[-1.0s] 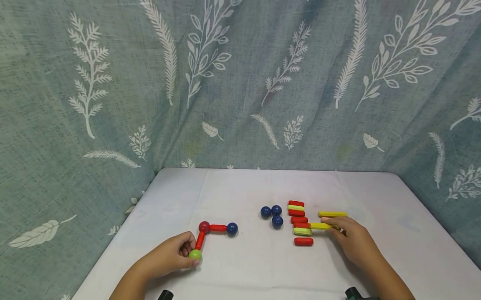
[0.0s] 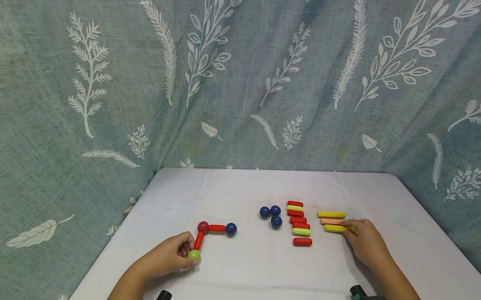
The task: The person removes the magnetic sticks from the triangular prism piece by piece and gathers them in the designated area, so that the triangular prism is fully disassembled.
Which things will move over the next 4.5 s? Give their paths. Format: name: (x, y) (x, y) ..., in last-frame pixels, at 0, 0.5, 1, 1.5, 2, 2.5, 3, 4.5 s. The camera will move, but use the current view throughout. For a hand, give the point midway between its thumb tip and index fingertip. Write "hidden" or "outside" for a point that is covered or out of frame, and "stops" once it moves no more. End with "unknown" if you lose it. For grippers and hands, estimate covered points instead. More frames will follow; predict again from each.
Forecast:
blue magnetic ball: (231, 228) (231, 228) (231, 228) (231, 228) (231, 228) (231, 230) (232, 238) (241, 236)
right hand: (333, 228) (332, 229) (317, 225) (275, 237) (241, 234) (223, 231) (217, 239) (228, 236)

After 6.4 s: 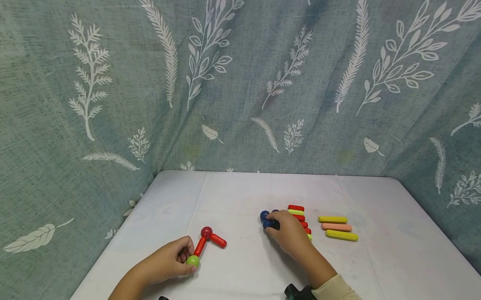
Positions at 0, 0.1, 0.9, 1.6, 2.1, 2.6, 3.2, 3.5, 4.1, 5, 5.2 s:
short red magnetic stick: (218, 241) (218, 241) (218, 241) (222, 244) (228, 255) (229, 257) (234, 246) (238, 248) (243, 255) (269, 250) (280, 249)
red magnetic ball: (207, 232) (207, 232) (207, 232) (210, 235) (220, 241) (223, 244) (221, 242) (224, 248) (225, 253) stops
short red magnetic stick: (200, 247) (200, 247) (200, 247) (203, 248) (209, 254) (211, 257) (208, 253) (209, 255) stops
right hand: (255, 224) (256, 225) (254, 224) (229, 248) (222, 259) (220, 263) (223, 250) (227, 251) (231, 256) (260, 250) (271, 249)

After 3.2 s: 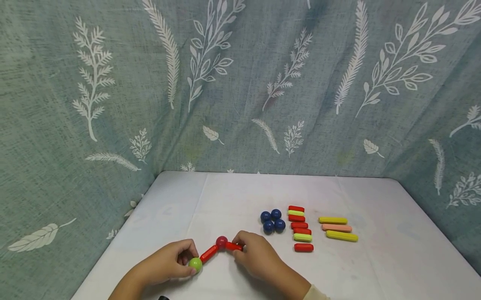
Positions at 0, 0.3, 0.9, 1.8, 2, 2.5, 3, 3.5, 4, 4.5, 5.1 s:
short red magnetic stick: (234, 247) (239, 248) (243, 255) (269, 250) (280, 249) (299, 248) (303, 251) (304, 254) stops
red magnetic ball: (222, 242) (224, 248) (226, 253) stops
right hand: (223, 250) (227, 251) (232, 256) (260, 251) (271, 250) (289, 249) (294, 252) (297, 255) (291, 250) (265, 257) (228, 253)

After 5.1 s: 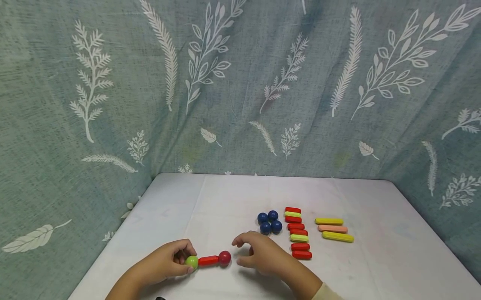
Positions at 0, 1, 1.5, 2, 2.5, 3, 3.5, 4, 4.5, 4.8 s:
red magnetic ball: (224, 258) (224, 260) (233, 257) (252, 249) (266, 242) (281, 235) stops
right hand: (226, 255) (211, 263) (219, 260) (238, 251) (253, 243) (267, 235) (269, 238) (269, 236) (237, 253) (220, 262)

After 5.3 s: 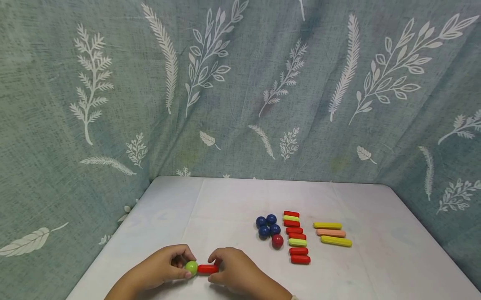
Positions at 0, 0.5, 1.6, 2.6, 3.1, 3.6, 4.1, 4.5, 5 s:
short red magnetic stick: (208, 269) (207, 267) (218, 272) (255, 262) (271, 260) (285, 262) (299, 265) (303, 267) (303, 268)
right hand: (200, 271) (197, 268) (210, 272) (246, 262) (262, 260) (276, 262) (290, 266) (294, 268) (294, 269)

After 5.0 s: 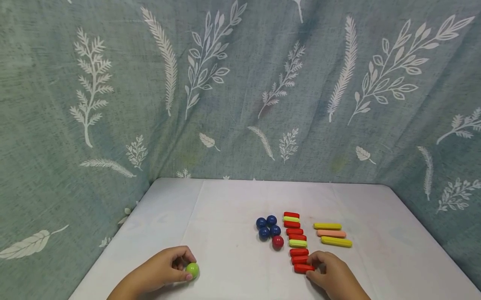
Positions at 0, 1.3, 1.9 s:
lime green magnetic ball: (192, 270) (239, 255) (264, 247)
left hand: (185, 269) (232, 256) (255, 250)
right hand: (295, 270) (299, 257) (299, 259)

